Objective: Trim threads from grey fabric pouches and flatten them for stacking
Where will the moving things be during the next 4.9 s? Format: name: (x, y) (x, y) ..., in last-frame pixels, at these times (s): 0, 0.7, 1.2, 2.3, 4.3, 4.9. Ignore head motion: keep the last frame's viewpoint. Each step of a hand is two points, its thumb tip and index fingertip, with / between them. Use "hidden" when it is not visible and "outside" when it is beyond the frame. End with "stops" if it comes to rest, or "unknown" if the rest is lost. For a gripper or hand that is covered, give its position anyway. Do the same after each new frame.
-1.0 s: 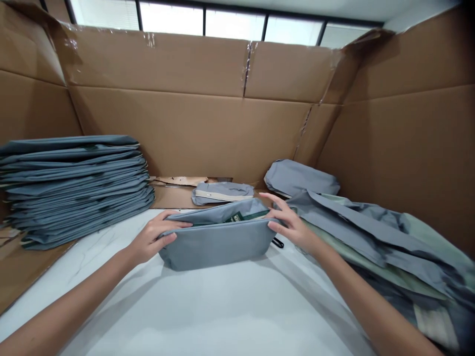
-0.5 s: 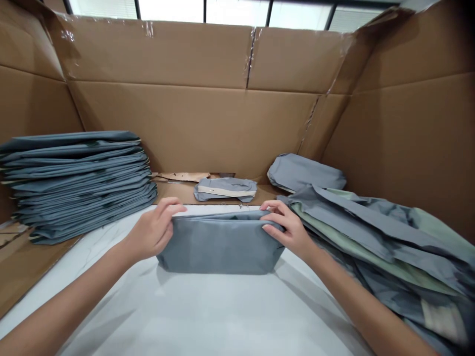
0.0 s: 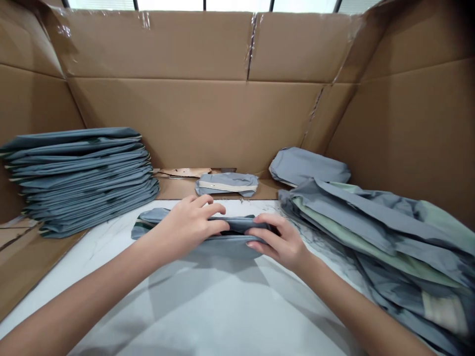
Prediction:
grey fabric pouch with green panel: (226, 235) (210, 222) (214, 221) (200, 218) (215, 238) (204, 236)
left hand: (218, 225)/(224, 227) (194, 244)/(191, 249) (181, 241)/(193, 236) (178, 231)/(186, 228) (154, 250)/(144, 257) (154, 258)/(184, 256)
right hand: (251, 242)/(250, 232) (249, 239)/(243, 239) (255, 237)/(245, 236) (237, 238)/(231, 228) (267, 240)/(259, 241) (258, 245)/(243, 240)

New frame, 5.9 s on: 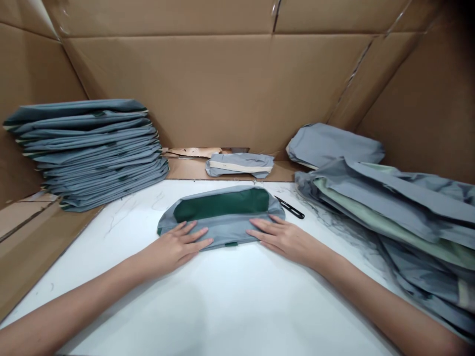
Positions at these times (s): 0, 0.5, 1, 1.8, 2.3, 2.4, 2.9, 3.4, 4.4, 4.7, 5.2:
grey fabric pouch with green panel: (221, 218) (224, 217) (231, 205) (237, 197) (235, 198) (238, 198) (231, 219) (228, 234) (225, 246) (227, 251) (225, 261)
left hand: (194, 255)/(212, 242) (192, 252)/(213, 245) (213, 235)/(230, 223) (211, 221)/(223, 218) (214, 226)/(227, 217) (212, 224)/(227, 216) (194, 202)/(202, 190) (189, 204)/(190, 205) (200, 216)/(198, 216) (196, 217)/(193, 225) (201, 223)/(187, 227)
right hand: (263, 245)/(245, 232) (254, 246)/(234, 238) (257, 233)/(236, 226) (258, 227)/(244, 221) (272, 200)/(261, 188) (271, 188)/(267, 173) (270, 190)/(263, 191) (263, 200)/(265, 201) (250, 216)/(251, 218) (249, 217)/(257, 221) (247, 223)/(263, 223)

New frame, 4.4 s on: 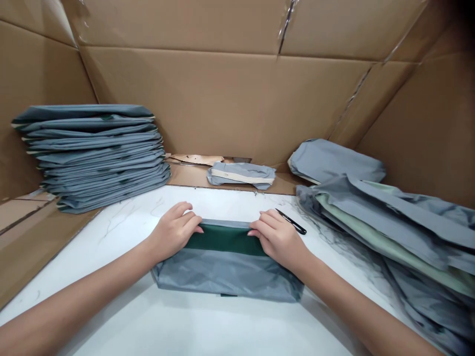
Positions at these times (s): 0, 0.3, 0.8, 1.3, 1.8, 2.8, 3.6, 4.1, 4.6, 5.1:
grey fabric pouch with green panel: (225, 259) (227, 265) (225, 276) (225, 288) (222, 305) (199, 278) (224, 228) (217, 226) (220, 222) (212, 222)
left hand: (200, 225)/(199, 226) (197, 226)/(193, 234) (201, 233)/(187, 236) (212, 247)/(200, 246) (211, 255)/(196, 262) unknown
right hand: (252, 229)/(253, 231) (251, 230)/(259, 234) (249, 236)/(265, 237) (236, 246)/(243, 241) (242, 254)/(260, 253) (279, 239)/(290, 254) (259, 220)/(255, 216) (250, 231)/(251, 231) (251, 230)/(240, 227) (254, 238)/(247, 227)

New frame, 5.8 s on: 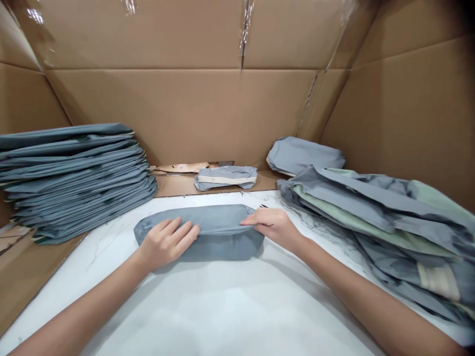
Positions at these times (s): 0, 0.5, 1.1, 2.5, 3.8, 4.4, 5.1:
grey fabric pouch with green panel: (208, 230) (220, 229) (214, 233) (212, 230) (209, 238) (216, 228) (211, 221)
left hand: (191, 233)/(196, 228) (175, 225)/(176, 220) (166, 220)/(171, 224) (179, 233)/(174, 235) (192, 247)/(190, 245) (182, 242)/(173, 243) (175, 237)/(170, 244)
right hand: (251, 222)/(243, 225) (269, 209)/(257, 213) (251, 220)/(249, 219) (247, 233)/(243, 229) (234, 239)/(227, 235) (253, 233)/(242, 229) (254, 229)/(240, 228)

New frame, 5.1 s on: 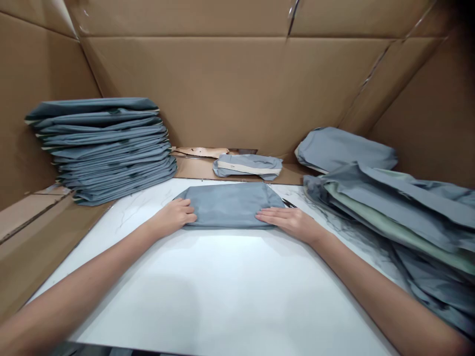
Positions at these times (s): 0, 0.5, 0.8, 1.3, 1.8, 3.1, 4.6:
grey fabric pouch with green panel: (229, 207) (228, 205) (228, 205) (230, 201) (222, 204) (224, 211) (187, 204)
left hand: (192, 216)/(187, 221) (204, 230)/(205, 223) (202, 227)/(210, 227) (211, 223)/(220, 213) (197, 210)/(221, 210) (200, 216)/(200, 215) (226, 215)/(229, 218)
right hand: (273, 221)/(258, 217) (274, 224)/(255, 216) (268, 226)/(255, 216) (270, 220)/(261, 214) (256, 223)/(248, 218) (260, 219)/(261, 219) (253, 220)/(249, 220)

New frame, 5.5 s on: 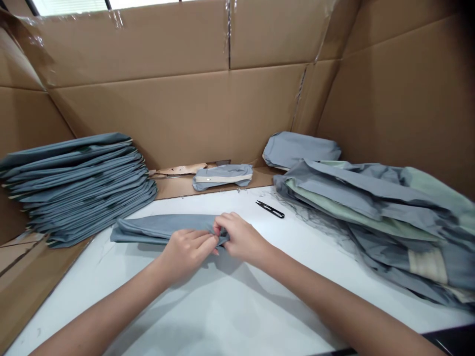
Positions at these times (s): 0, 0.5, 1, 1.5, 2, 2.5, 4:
left hand: (216, 246)/(214, 244) (208, 242)/(203, 243) (203, 240)/(204, 244) (202, 241)/(205, 244) (202, 236)/(214, 242) (200, 237)/(207, 235) (209, 243)/(208, 235)
right hand: (223, 242)/(218, 236) (228, 235)/(220, 232) (225, 229)/(223, 232) (227, 238)/(208, 235) (232, 239)/(216, 221) (216, 244)/(217, 230) (229, 232)/(224, 228)

